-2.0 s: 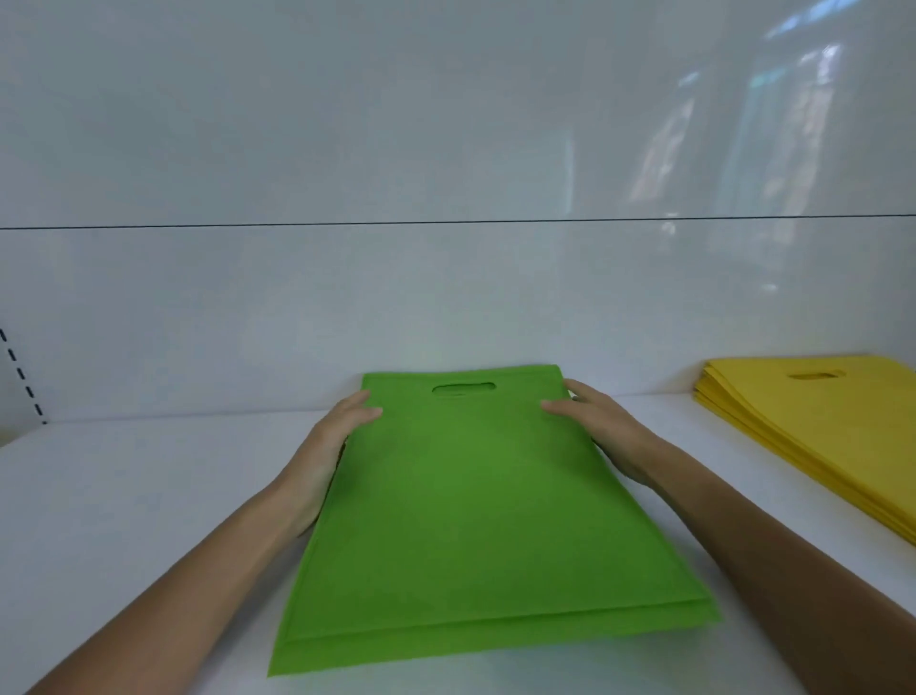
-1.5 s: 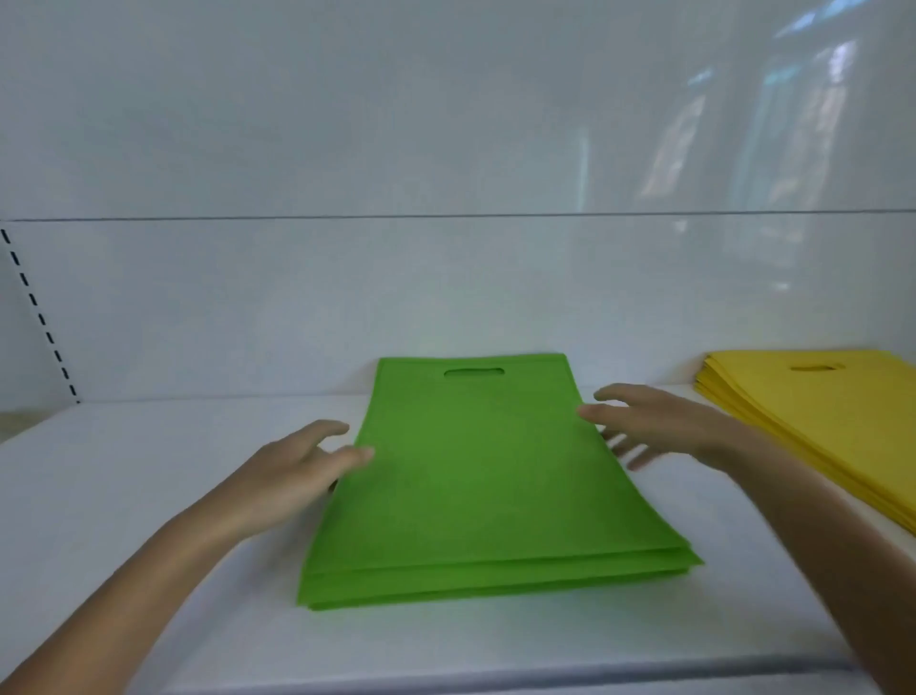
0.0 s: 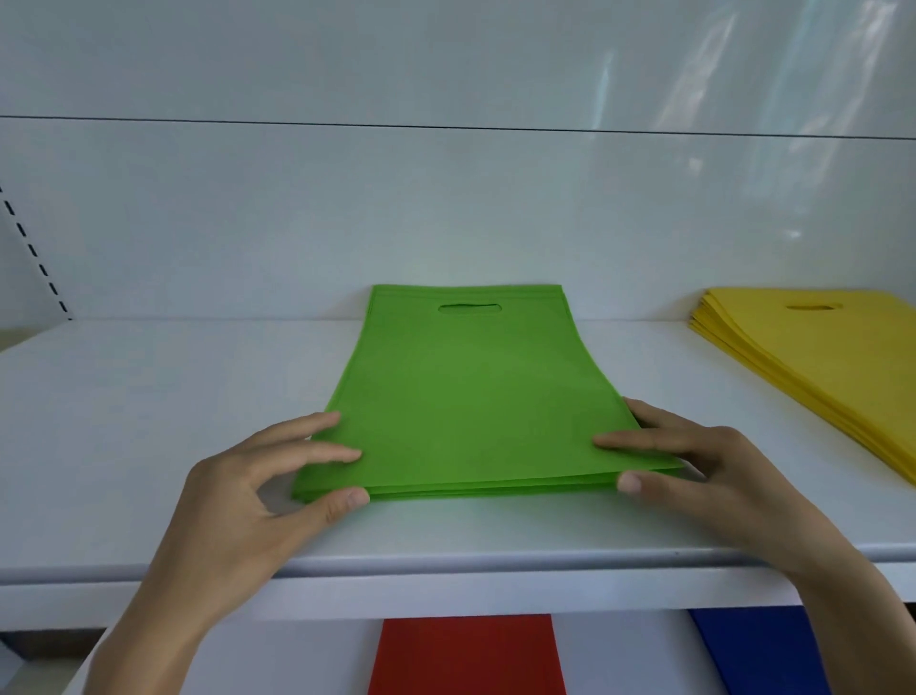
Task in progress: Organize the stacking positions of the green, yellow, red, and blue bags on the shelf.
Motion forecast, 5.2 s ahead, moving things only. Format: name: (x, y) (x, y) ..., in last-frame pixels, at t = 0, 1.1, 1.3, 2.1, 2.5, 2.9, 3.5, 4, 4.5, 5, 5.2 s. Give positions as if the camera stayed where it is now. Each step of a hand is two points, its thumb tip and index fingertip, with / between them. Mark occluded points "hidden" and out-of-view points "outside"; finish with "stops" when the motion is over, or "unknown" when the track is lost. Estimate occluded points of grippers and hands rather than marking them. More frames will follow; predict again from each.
stack of green bags: (475, 384) (467, 387) (464, 388) (460, 394) (456, 384) (466, 376) (469, 378) (469, 376) (470, 378) stops
left hand: (364, 513)/(367, 445) (362, 470)/(354, 467) (357, 459)/(355, 462) (353, 489)/(348, 471) (352, 452)/(355, 459) (367, 437)/(368, 448) (352, 348)/(345, 322) (416, 353)/(389, 311) (403, 368)/(404, 345) (391, 520)/(353, 343) (400, 506)/(369, 383)
right hand: (649, 512)/(595, 447) (637, 449)/(620, 444) (629, 440)/(619, 442) (629, 488)/(618, 467) (618, 470)/(599, 455) (631, 447)/(610, 448) (633, 375)/(629, 345) (556, 299)/(582, 276) (548, 319)/(539, 317) (599, 393)/(592, 362) (598, 483)/(590, 387)

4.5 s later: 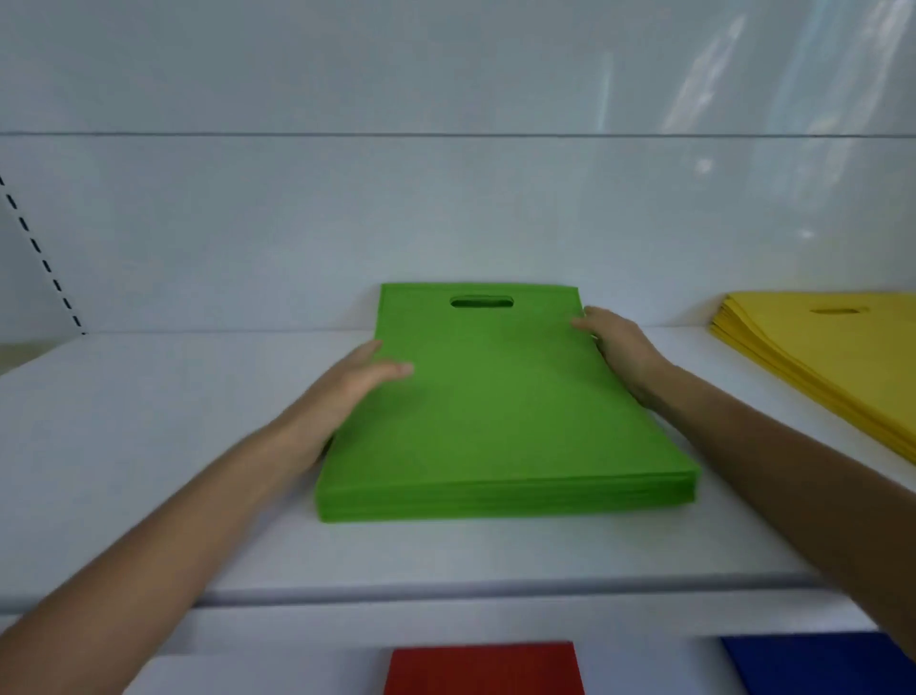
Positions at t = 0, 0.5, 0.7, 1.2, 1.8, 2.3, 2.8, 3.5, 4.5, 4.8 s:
stack of green bags: (490, 390) (499, 399) (499, 399) (495, 400) (494, 410) (494, 405) stops
left hand: (423, 382)/(421, 356) (421, 548)/(371, 357) (427, 530)/(390, 399) (429, 533)/(386, 402) (407, 555)/(379, 405) (402, 538)/(371, 424) (387, 521)/(379, 421) (440, 386)/(409, 332) (405, 472)/(365, 355) (414, 547)/(411, 410)
right hand: (566, 326)/(555, 324) (625, 404)/(615, 371) (632, 502)/(615, 398) (633, 506)/(617, 400) (661, 553)/(629, 436) (655, 509)/(630, 434) (651, 455)/(626, 374) (563, 354)/(575, 320) (611, 379)/(591, 358) (604, 509)/(583, 410)

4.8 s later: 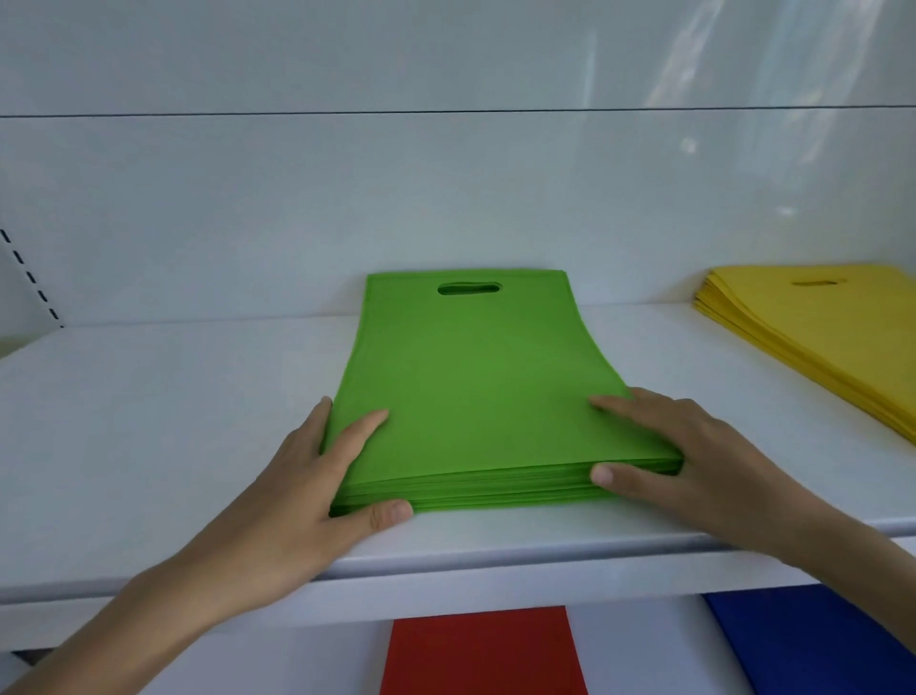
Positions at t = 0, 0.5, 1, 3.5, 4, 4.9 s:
stack of green bags: (479, 378) (475, 380) (478, 386) (451, 347) stops
stack of yellow bags: (844, 337) (844, 337) (844, 337) (892, 379) outside outside
left hand: (407, 521)/(401, 391) (388, 502)/(378, 377) (440, 416)/(403, 352) (781, 303)/(743, 284) (906, 303)/(791, 291) outside/(904, 358)
right hand: (592, 478)/(570, 385) (632, 468)/(583, 372) (579, 364)/(585, 338) (894, 304)/(883, 267) outside outside

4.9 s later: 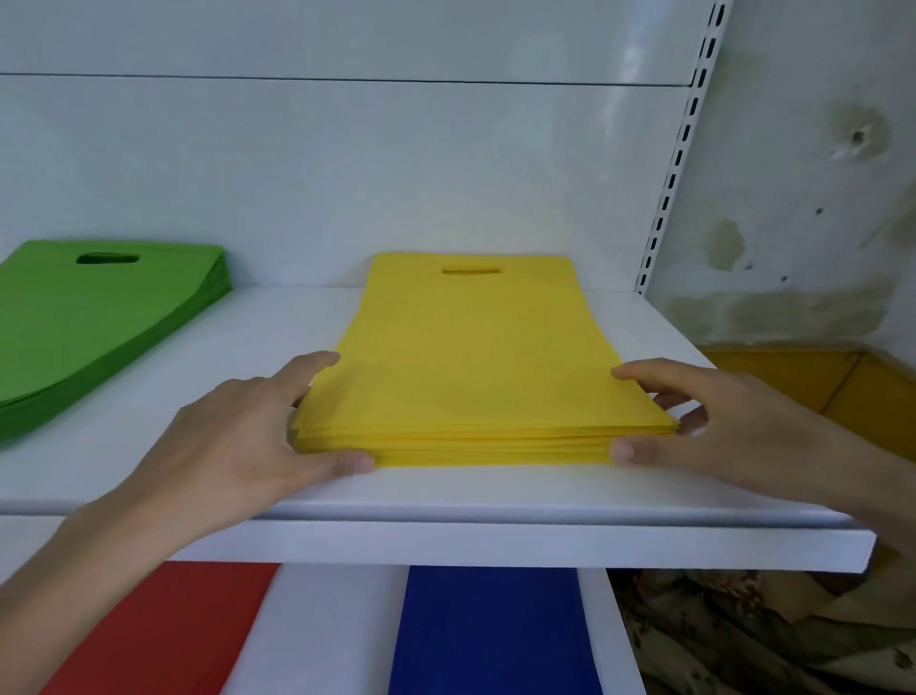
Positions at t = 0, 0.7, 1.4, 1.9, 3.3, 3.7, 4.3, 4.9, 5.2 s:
stack of yellow bags: (478, 350) (473, 354) (481, 354) (485, 354) hidden (476, 370) (481, 368) (477, 353) (483, 353)
left hand: (391, 463)/(349, 345) (374, 477)/(356, 359) (367, 479)/(361, 393) (379, 468)/(365, 348) unknown
right hand: (616, 449)/(597, 369) (628, 449)/(602, 374) (638, 473)/(607, 378) (640, 431)/(619, 375) (589, 249)/(588, 259) (550, 258)/(561, 251) (555, 270)/(563, 266) (597, 326)/(600, 306) (608, 384)/(601, 336)

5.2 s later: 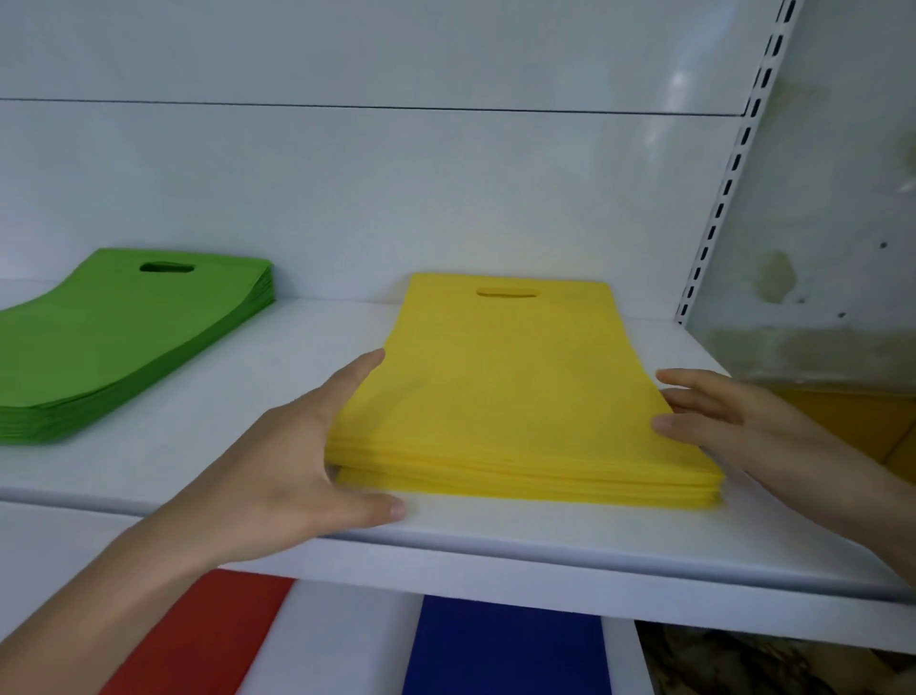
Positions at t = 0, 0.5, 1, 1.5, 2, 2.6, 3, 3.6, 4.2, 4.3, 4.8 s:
stack of yellow bags: (512, 381) (516, 385) (518, 382) (515, 386) (514, 387) (513, 387) (515, 392) (519, 384) (528, 370) stops
left hand: (403, 524)/(400, 339) (403, 517)/(392, 366) (436, 535)/(395, 374) (413, 497)/(417, 432) (385, 496)/(390, 450) (454, 319)/(433, 284) (458, 329)/(434, 285) (443, 341)/(411, 315) (145, 382)/(167, 332) outside/(21, 373) outside
right hand: (642, 421)/(636, 369) (680, 484)/(634, 375) (673, 518)/(655, 390) (728, 516)/(663, 421) (727, 551)/(670, 426) (610, 307)/(622, 287) (593, 329)/(607, 295) (625, 337)/(617, 323) (423, 328)/(439, 273) (315, 350)/(330, 284) outside

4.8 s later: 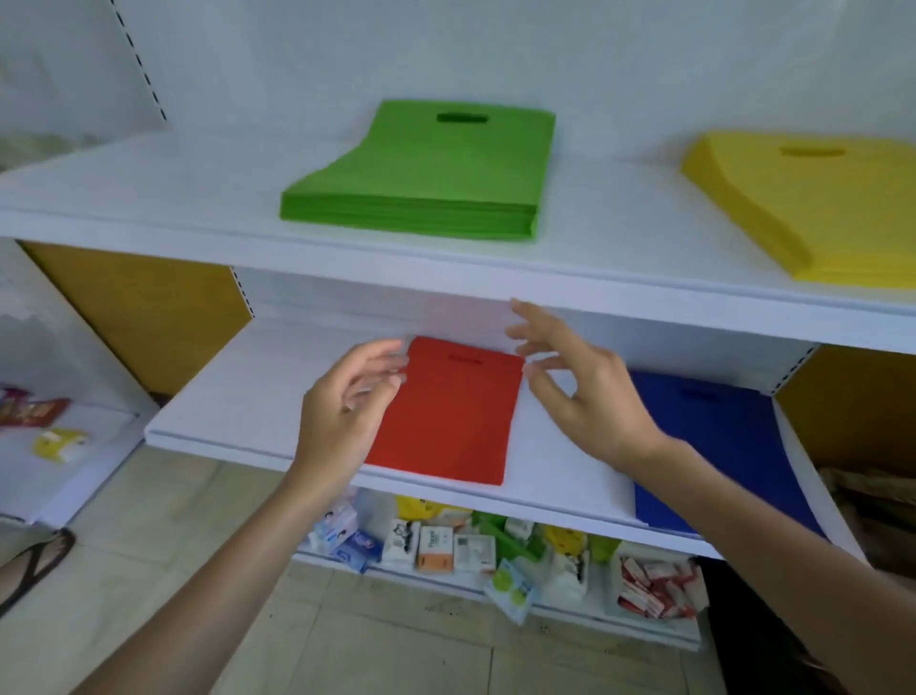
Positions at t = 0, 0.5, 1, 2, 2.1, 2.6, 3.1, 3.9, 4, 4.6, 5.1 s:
left hand: (399, 377)/(408, 345) (368, 438)/(373, 410) (387, 428)/(365, 405) (428, 377)/(414, 375) (429, 376)/(417, 375) (425, 373)/(401, 363) (406, 446)/(397, 408) (398, 452)/(391, 410) (399, 453)/(391, 409) (396, 444)/(392, 403) (401, 452)/(393, 409)
right hand: (525, 363)/(511, 298) (481, 431)/(481, 398) (505, 427)/(523, 422) (509, 383)/(520, 368) (510, 382)/(515, 366) (509, 390)/(516, 374) (478, 441)/(509, 417) (483, 467)/(511, 427) (482, 471)/(507, 427) (487, 468)/(510, 433) (488, 467)/(508, 442)

